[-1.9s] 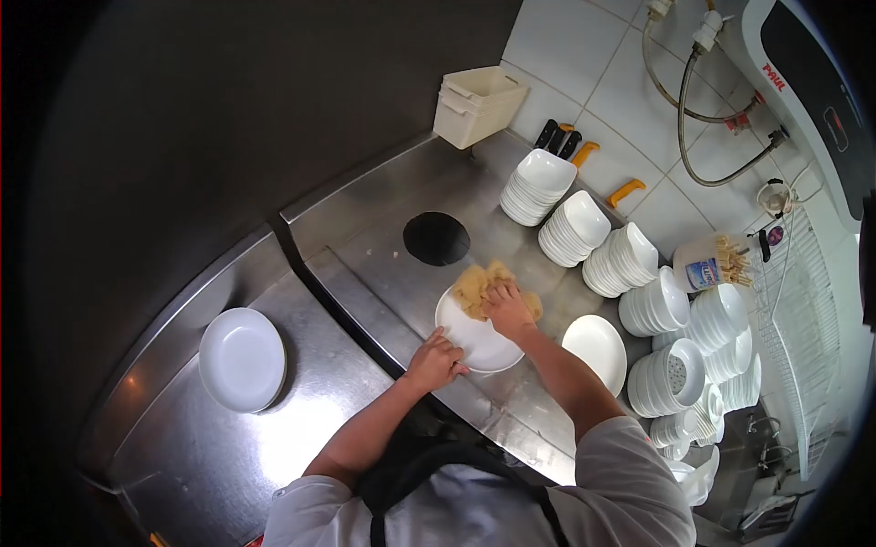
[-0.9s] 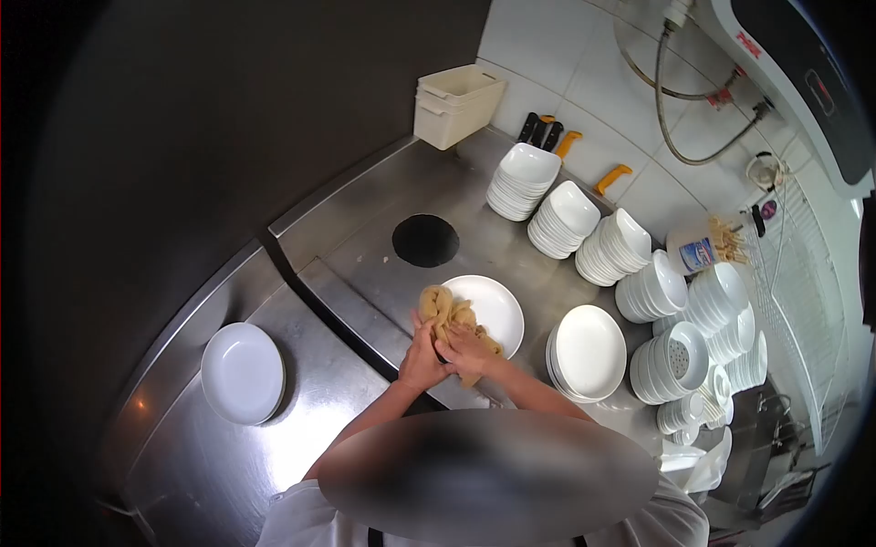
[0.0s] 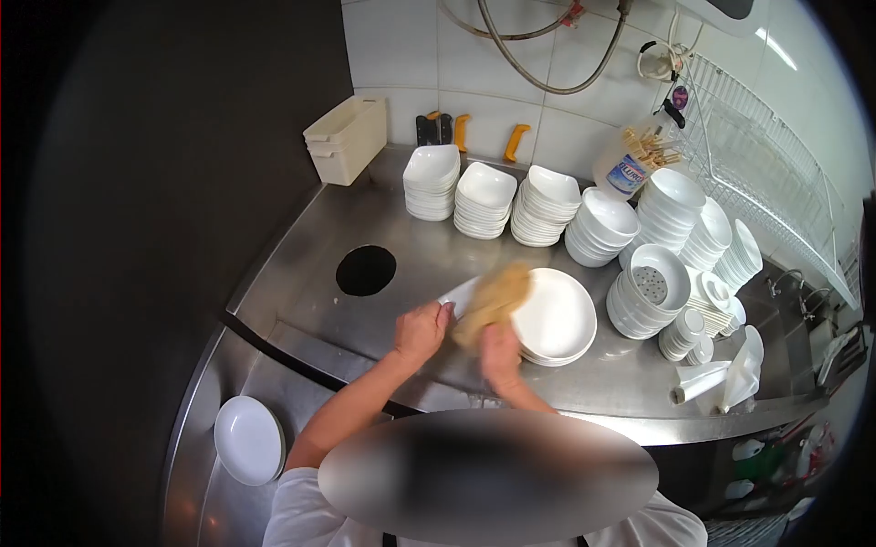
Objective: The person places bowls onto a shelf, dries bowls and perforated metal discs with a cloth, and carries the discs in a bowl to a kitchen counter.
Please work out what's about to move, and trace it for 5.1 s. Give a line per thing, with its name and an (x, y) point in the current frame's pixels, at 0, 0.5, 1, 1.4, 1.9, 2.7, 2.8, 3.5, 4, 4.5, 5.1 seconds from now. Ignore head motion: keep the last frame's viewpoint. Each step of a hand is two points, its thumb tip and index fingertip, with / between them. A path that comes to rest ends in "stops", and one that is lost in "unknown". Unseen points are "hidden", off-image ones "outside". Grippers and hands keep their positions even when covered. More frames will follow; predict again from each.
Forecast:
tan drying cloth: (493, 301) (444, 378) (464, 306) (437, 323) (567, 287) (683, 357) (680, 374) (661, 359) (638, 341) (615, 333) (642, 359)
round white deep plate: (463, 298) (425, 274) (238, 404) (236, 439) (242, 435) stops
round white deep plate: (556, 313) (556, 313) (556, 313) (556, 313) (556, 313) (553, 314) (554, 317) (505, 261) (412, 251) (440, 313) (442, 323)
left hand: (452, 315)/(441, 320) (459, 336)/(423, 343) (280, 424)/(269, 441) (274, 448)/(267, 460) (285, 447)/(270, 451) (521, 347)/(517, 341) (525, 349)/(522, 343) (482, 313)/(483, 313) (415, 270)/(402, 269) (449, 355)/(450, 354) (454, 329)/(461, 314)
right hand: (494, 320)/(492, 303) (456, 268)/(431, 266) (473, 268)/(447, 263) (444, 283)/(427, 275) (599, 256)/(586, 239) (709, 356)/(697, 339) (708, 372)/(697, 355) (691, 356)/(678, 340) (668, 334)/(653, 318) (644, 326)/(628, 310) (673, 361)/(656, 344)

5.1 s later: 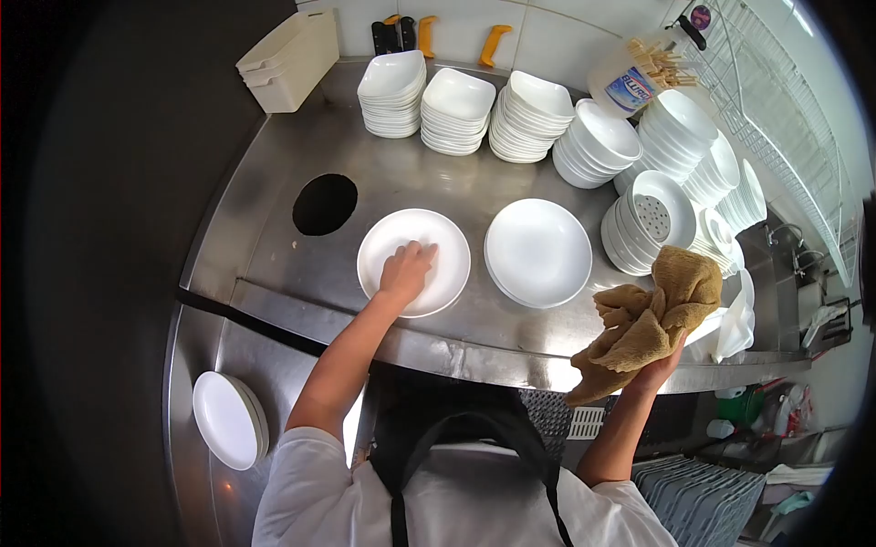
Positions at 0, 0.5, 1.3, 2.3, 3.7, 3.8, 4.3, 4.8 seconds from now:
tan drying cloth: (650, 319) (650, 319) (633, 314) (638, 313) (407, 258) (389, 277) (379, 255) (385, 295)
left hand: (428, 266)/(435, 248) (331, 220)/(319, 219) (426, 261)/(386, 217) (312, 236)/(290, 188) (423, 336)/(410, 332) (421, 336)/(403, 331) (421, 335)/(382, 308) (420, 327)/(357, 288)
right hand: (685, 327)/(667, 301) (687, 327)/(669, 298) (672, 316)/(649, 287) (675, 318)/(654, 288) (405, 287)/(414, 274) (395, 284)/(402, 275) (384, 282)/(384, 253) (393, 273)/(387, 276)

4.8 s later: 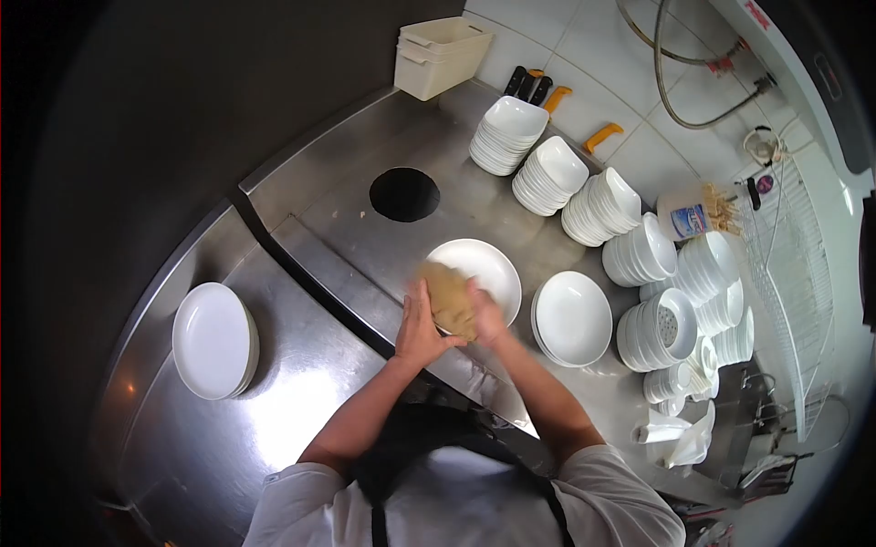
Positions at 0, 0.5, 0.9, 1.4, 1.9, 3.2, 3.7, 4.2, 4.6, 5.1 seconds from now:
tan drying cloth: (448, 298) (602, 333) (602, 311) (572, 347) (550, 275) (584, 328) (683, 406) (658, 437) (664, 433) (660, 369)
round white deep plate: (476, 284) (474, 288) (518, 283) (538, 277) (387, 256) (204, 338) stops
shallow white bowl: (572, 317) (572, 317) (572, 317) (572, 317) (572, 317) (572, 317) (572, 317) (577, 312) (592, 332) (585, 267)
left hand: (464, 338)/(427, 280) (477, 345)/(468, 334) (519, 291)/(496, 293) (554, 355)/(522, 350) (417, 337)/(384, 340) (252, 365)/(224, 362) (504, 384)/(523, 359) (543, 347)/(550, 336) (553, 353)/(563, 350) (574, 290)/(566, 280)
right hand: (470, 282)/(452, 283) (643, 348)/(620, 315) (594, 333)/(584, 311) (580, 290)/(549, 263) (578, 274)/(555, 253) (615, 328)/(596, 311) (713, 412)/(707, 382) (683, 442)/(679, 420) (690, 439)/(684, 414) (637, 378)/(642, 357)

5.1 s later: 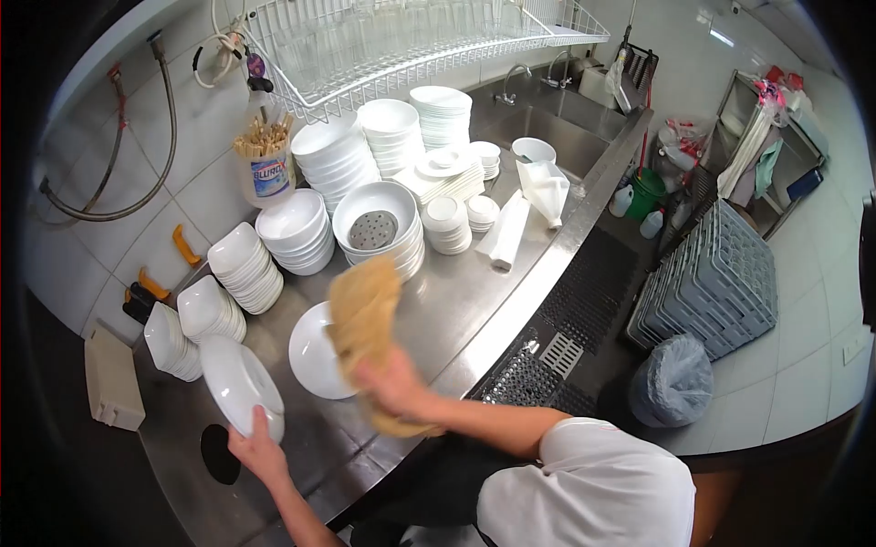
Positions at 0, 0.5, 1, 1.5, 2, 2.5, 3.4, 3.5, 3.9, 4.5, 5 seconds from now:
tan drying cloth: (364, 321) (331, 472) (269, 395) (229, 426) (254, 455) (286, 460) (261, 469) (266, 478) (282, 448) (289, 383) (288, 504)
shallow white bowl: (242, 388) (235, 420) (251, 443) (272, 464) (277, 466) (271, 467) (264, 463) (265, 461) (274, 469) (272, 447) (251, 439)
left hand: (260, 409)/(256, 406) (298, 463)/(286, 459) (300, 457)/(295, 451) (316, 476)/(314, 471) (322, 477)/(314, 479) (321, 480)/(312, 485) (319, 480)/(268, 498) (316, 479)/(268, 501) (330, 475)/(279, 475) (311, 457)/(302, 450) (315, 473)/(300, 458)
right hand: (354, 373)/(344, 342) (248, 398)/(238, 411) (268, 372)/(257, 378) (241, 448)/(231, 429) (281, 455)/(263, 448) (263, 444)/(271, 448) (295, 492)/(272, 472) (302, 500)/(279, 480) (255, 418)/(264, 427) (297, 404)/(289, 389) (253, 411)/(256, 446)

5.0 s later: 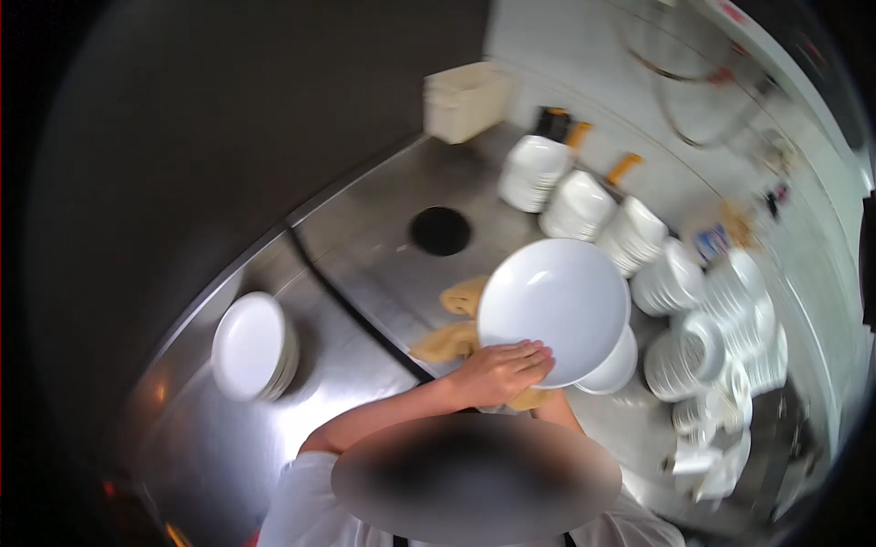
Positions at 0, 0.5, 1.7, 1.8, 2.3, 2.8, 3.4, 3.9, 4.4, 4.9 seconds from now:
tan drying cloth: (454, 332) (515, 365) (538, 380) (562, 383) (611, 426) (614, 450) (614, 439) (606, 365) (531, 377) (549, 334)
shallow white bowl: (553, 312) (411, 333) (238, 368) (247, 340) stops
shallow white bowl: (612, 364) (612, 364) (612, 364) (612, 364) (612, 364) (583, 352) (582, 347) (509, 258) (535, 294) (500, 275)
left hand: (532, 376)/(548, 362) (427, 406)/(437, 386) (284, 399)/(268, 385) (305, 390)/(284, 370) (551, 385)/(565, 364) (556, 387)/(565, 376) (558, 376)/(564, 374) (513, 276)/(511, 273) (532, 355)/(530, 346) (484, 313)/(485, 303)
right hand: (555, 298)/(512, 299) (508, 320)/(478, 324) (586, 353)/(540, 344) (612, 363)/(568, 351) (657, 434)/(643, 405) (652, 459)/(644, 431) (658, 446)/(646, 418) (601, 376)/(603, 361) (572, 253)/(544, 250) (597, 308)/(574, 298)

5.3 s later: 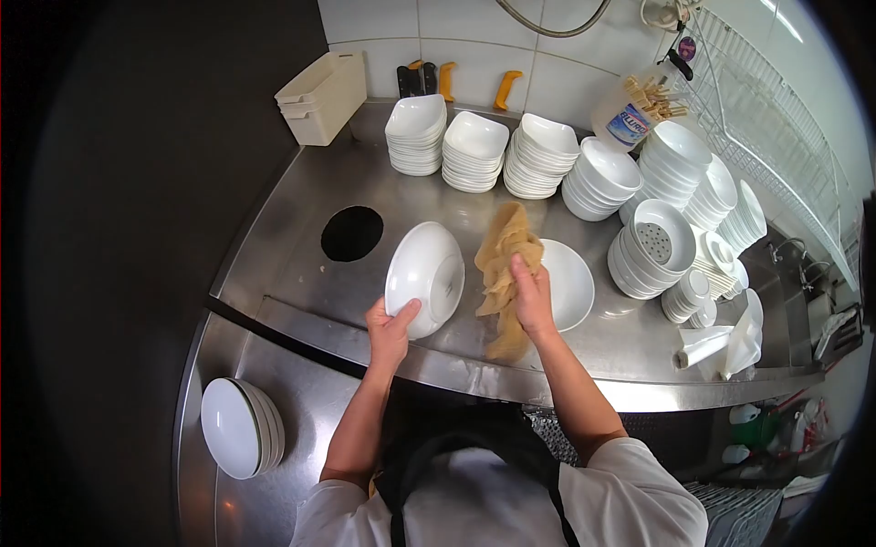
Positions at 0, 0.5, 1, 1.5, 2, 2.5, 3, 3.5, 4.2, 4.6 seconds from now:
tan drying cloth: (505, 271) (456, 264) (444, 244) (453, 378) (479, 233) (413, 288) (400, 299) (436, 273) (405, 295) (426, 306)
shallow white bowl: (424, 279) (416, 287) (396, 290) (417, 271) (411, 294) (388, 301) (384, 311) (379, 307) (387, 297) (403, 292)
left hand: (416, 302)/(413, 291) (426, 305)/(421, 293) (417, 306)/(409, 289) (454, 328)/(440, 327) (435, 332)/(436, 329) (432, 348)/(423, 338) (431, 351)/(422, 342) (429, 346)/(417, 342) (429, 344)/(382, 305) (432, 347)/(388, 299)
right hand: (513, 257)/(501, 254) (442, 274)/(445, 263) (433, 268)/(435, 253) (444, 264)/(422, 263) (519, 206)/(489, 197) (422, 316)/(408, 285) (427, 309)/(404, 306) (440, 299)/(434, 282) (408, 328)/(402, 291) (440, 305)/(432, 295)

